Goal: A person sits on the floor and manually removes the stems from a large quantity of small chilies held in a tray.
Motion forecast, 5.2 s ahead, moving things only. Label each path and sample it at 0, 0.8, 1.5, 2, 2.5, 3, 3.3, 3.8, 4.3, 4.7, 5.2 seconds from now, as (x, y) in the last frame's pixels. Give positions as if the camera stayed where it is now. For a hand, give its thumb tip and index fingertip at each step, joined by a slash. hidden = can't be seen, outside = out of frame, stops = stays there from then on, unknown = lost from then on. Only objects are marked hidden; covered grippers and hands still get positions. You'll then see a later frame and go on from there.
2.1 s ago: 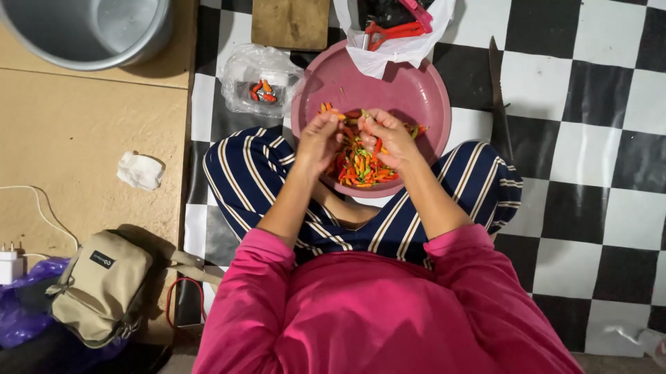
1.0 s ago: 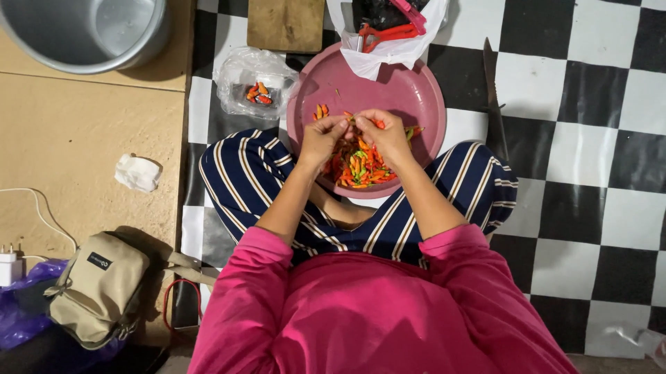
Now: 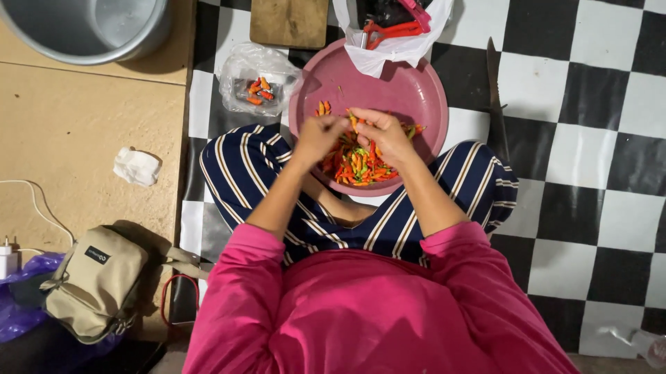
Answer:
left hand: (347, 125)/(347, 127) (325, 122)/(329, 122) (348, 128)/(348, 123) (350, 138)/(346, 132) (272, 89)/(271, 93) (351, 128)/(351, 120) (352, 133)/(355, 127) (279, 103)/(262, 75) (365, 131)/(364, 129) (348, 142)/(347, 146) (351, 128)/(349, 124)
right hand: (357, 127)/(353, 112) (364, 120)/(359, 125) (353, 135)/(356, 129) (354, 129)/(355, 135) (383, 99)/(351, 116) (376, 104)/(357, 117) (353, 122)/(355, 128) (380, 111)/(375, 113) (380, 104)/(359, 116) (366, 107)/(345, 117) (352, 119)/(354, 124)

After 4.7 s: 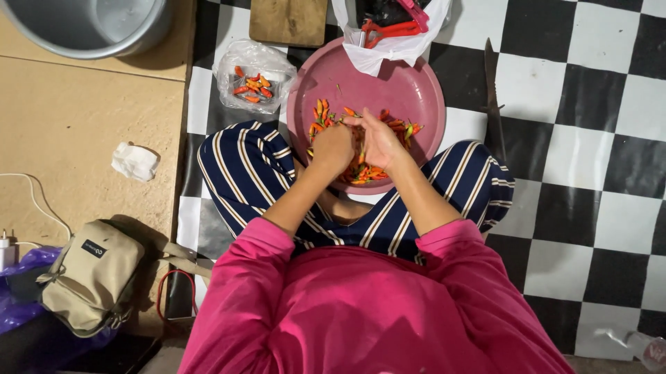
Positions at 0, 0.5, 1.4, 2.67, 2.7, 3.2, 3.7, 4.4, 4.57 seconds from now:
handful of small chilies: (361, 152) (363, 144) (361, 126) hidden hidden hidden hidden hidden hidden
left hand: (346, 141)/(345, 144) (349, 127)/(347, 123) (354, 129)/(361, 113) (289, 100)/(284, 81) (299, 102)/(295, 86) (342, 123)/(339, 117) (344, 134)/(348, 129) (327, 110)/(328, 97) (333, 115)/(344, 105)
right hand: (364, 106)/(343, 116) (351, 117)/(353, 122) (358, 121)/(360, 101) (354, 120)/(357, 120) (354, 121)/(357, 122) (349, 124)/(353, 121) (352, 116)/(349, 122) (349, 113)/(353, 114) (342, 116)/(346, 115)

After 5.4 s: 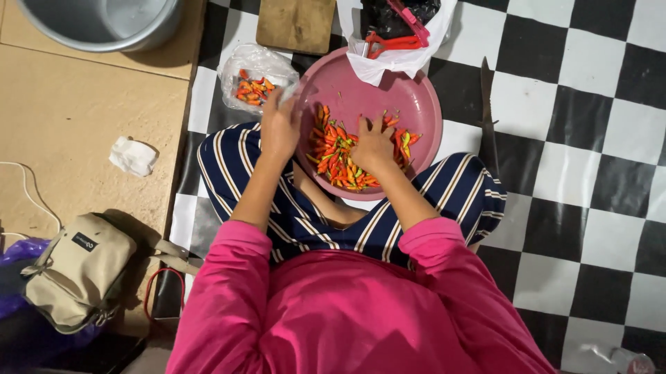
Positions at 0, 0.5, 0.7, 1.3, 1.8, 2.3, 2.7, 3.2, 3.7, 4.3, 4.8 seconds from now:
plump orange chili: hidden hidden hidden hidden hidden (369, 145) (363, 127) (351, 125) (339, 123) (339, 118) (289, 109)
left hand: (301, 112)/(297, 97) (338, 128)/(341, 119) (363, 131)/(367, 122) (359, 131)/(361, 122) (323, 123)/(326, 118) (364, 137)/(359, 129) (365, 134)/(367, 127) (354, 133)/(357, 127) (334, 117)/(338, 118) (340, 120)/(336, 117) (302, 108)/(292, 106)
right hand: (355, 148)/(363, 121) (395, 116)/(382, 114) (396, 114)/(376, 114) (365, 122)/(366, 119) (379, 115)/(371, 128) (391, 112)/(358, 125) (386, 113)/(371, 124) (360, 122)/(361, 124) (382, 114)/(370, 128) (340, 146)/(345, 142) (339, 151)/(340, 155)

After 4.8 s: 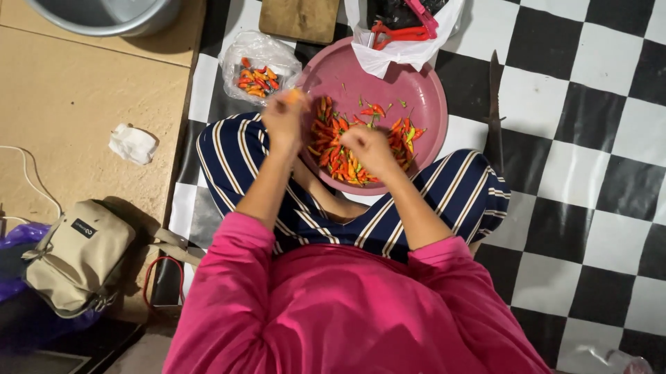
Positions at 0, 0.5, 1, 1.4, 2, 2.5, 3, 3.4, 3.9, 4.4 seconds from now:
plump orange chili: (293, 96) (248, 69) stops
left hand: (307, 95)/(296, 93) (332, 108)/(332, 93) (356, 131)/(355, 123) (345, 116)/(345, 113) (257, 83)/(238, 76) (318, 106)/(322, 96) (375, 119)/(370, 102) (365, 109)/(363, 113) (353, 105)/(353, 112) (355, 106)/(352, 110)
right hand: (342, 140)/(343, 144) (368, 124)/(364, 110) (355, 130)/(362, 105) (359, 124)/(355, 130) (339, 172)/(330, 133) (374, 125)/(377, 114) (374, 123)/(373, 114) (365, 125)/(366, 122) (361, 127)/(360, 126) (368, 120)/(365, 124)

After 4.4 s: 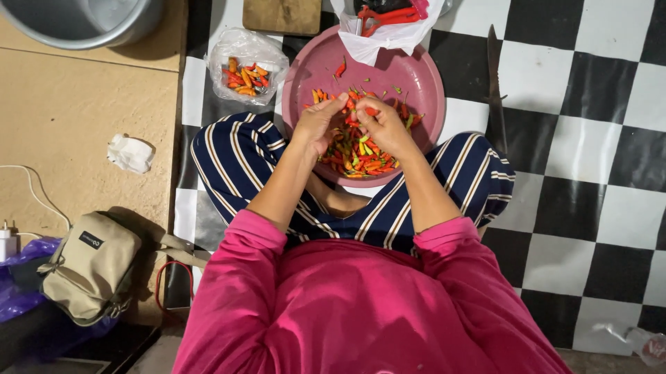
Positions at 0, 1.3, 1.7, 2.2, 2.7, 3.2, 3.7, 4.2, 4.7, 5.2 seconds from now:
red chili: (340, 70) (340, 70) (340, 70) (340, 70) (340, 70) (340, 70) (344, 69) (362, 100) hidden hidden
handful of small chilies: (368, 112) (365, 110) (361, 109) (358, 114) (354, 122) (363, 123) hidden hidden hidden hidden
left hand: (345, 95)/(343, 100) (280, 69)/(281, 75) (349, 109)/(348, 98) (337, 102)/(338, 99) (332, 101)/(334, 94) (298, 84)/(298, 76) (345, 79)/(336, 72) (364, 104)/(363, 100) (344, 104)/(344, 100) (269, 82)/(256, 59)
right hand: (358, 109)/(355, 113) (364, 105)/(355, 103) (355, 116)/(353, 102) (353, 114)/(351, 108) (352, 112)/(350, 110) (365, 108)/(364, 108) (368, 122)/(366, 117) (371, 100)/(374, 99) (381, 92)/(381, 101) (370, 113)/(375, 107)

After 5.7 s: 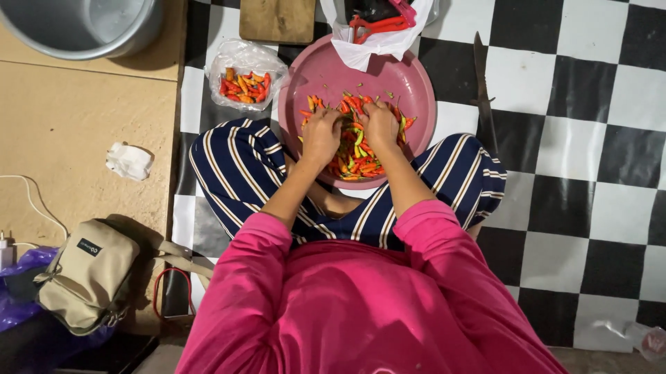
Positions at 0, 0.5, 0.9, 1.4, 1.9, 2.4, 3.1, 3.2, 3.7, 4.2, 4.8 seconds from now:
left hand: (340, 125)/(341, 117) (348, 112)/(343, 103) (333, 104)/(335, 99) (339, 113)/(337, 106) (321, 97)/(323, 95) (284, 97)/(273, 85) (336, 118)/(333, 109) (336, 119)/(335, 110) (282, 89)/(277, 94) (333, 111)/(333, 105) (346, 118)/(343, 105)
right hand: (363, 118)/(364, 112) (349, 123)/(351, 118) (347, 117)/(348, 113) (342, 123)/(342, 117) (368, 96)/(363, 98) (353, 113)/(356, 100) (339, 118)/(338, 110) (336, 116)/(340, 107) (376, 100)/(382, 107) (348, 106)/(351, 105) (349, 108)/(352, 112)

